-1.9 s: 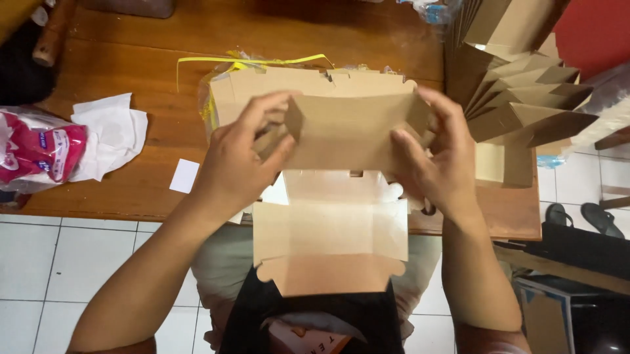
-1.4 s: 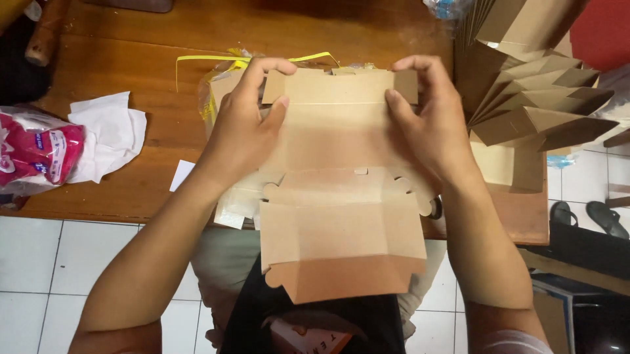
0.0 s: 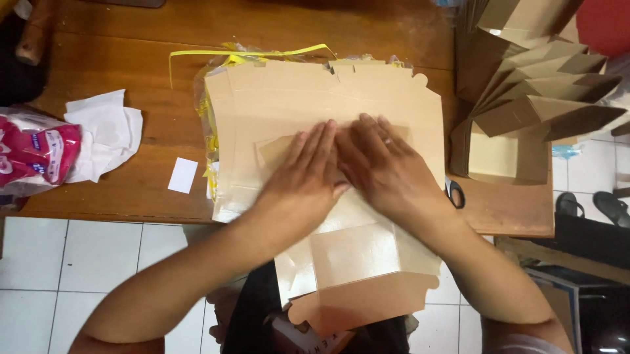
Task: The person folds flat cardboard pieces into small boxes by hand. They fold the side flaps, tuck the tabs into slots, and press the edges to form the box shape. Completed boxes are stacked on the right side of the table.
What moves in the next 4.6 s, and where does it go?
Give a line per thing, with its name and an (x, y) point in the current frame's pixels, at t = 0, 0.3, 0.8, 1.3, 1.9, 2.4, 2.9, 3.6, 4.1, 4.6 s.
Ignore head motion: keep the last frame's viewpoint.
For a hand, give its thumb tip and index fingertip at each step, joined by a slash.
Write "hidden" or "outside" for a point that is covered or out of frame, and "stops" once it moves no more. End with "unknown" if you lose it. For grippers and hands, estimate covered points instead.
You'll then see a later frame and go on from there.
brown cardboard box blank: (349, 221) (350, 219) (356, 212) (353, 200) (351, 189) (350, 188) (356, 163) (359, 152) (361, 150) (376, 166)
left hand: (347, 188)/(335, 143) (336, 183)/(323, 138) (294, 164)/(272, 137) (309, 142)/(303, 107) (316, 135)/(307, 100) (287, 133)/(270, 94) (314, 97)/(308, 65) (312, 106)/(306, 71) (304, 99)/(308, 66) (423, 130)/(405, 106)
right hand: (336, 167)/(338, 141) (358, 169)/(370, 118) (381, 147)/(404, 97) (382, 106)/(390, 80) (382, 126)/(387, 89) (377, 127)/(388, 97) (402, 104)/(421, 65) (418, 98)/(433, 65) (422, 93)/(434, 77) (423, 99)/(424, 76)

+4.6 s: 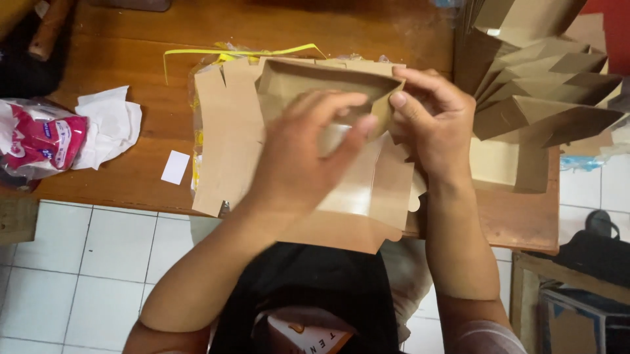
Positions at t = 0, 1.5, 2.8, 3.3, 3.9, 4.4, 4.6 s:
brown cardboard box blank: (349, 162) (329, 138) (308, 136) (344, 133) (351, 159) (353, 164) (350, 165)
left hand: (371, 121)/(366, 100) (367, 139)/(361, 144) (362, 146)/(358, 134) (333, 169)/(342, 151) (290, 151)/(301, 126) (303, 150)/(301, 132) (304, 150)/(298, 131)
right hand: (394, 95)/(398, 72) (382, 128)/(381, 122) (368, 135)/(369, 123) (414, 88)/(416, 98) (430, 105)/(422, 106) (432, 106)/(423, 106) (426, 106)/(421, 106)

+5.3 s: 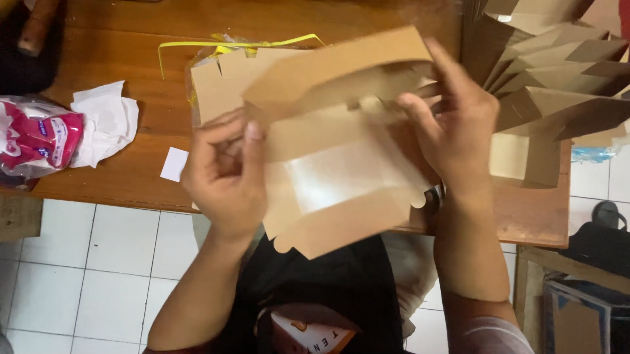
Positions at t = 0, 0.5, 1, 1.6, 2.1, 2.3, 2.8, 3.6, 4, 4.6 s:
brown cardboard box blank: (340, 143) (357, 144) (344, 148) (359, 143) (363, 139) (364, 140) (355, 142) (359, 143) (352, 139) (355, 153)
left hand: (253, 129)/(246, 128) (293, 158)/(292, 152) (289, 147)/(289, 132) (328, 178)/(327, 159) (325, 154)/(331, 144) (325, 155)/(333, 145) (313, 165)/(318, 156) (314, 167)/(311, 160) (305, 168)/(304, 163) (328, 195)/(328, 161)
right hand: (396, 95)/(429, 43) (366, 142)/(362, 145) (392, 131)/(394, 127) (375, 167)/(387, 159) (364, 152)/(369, 153) (361, 156)/(371, 158) (351, 169)/(364, 161) (352, 169)/(361, 167) (351, 164)/(365, 155) (331, 195)/(334, 180)

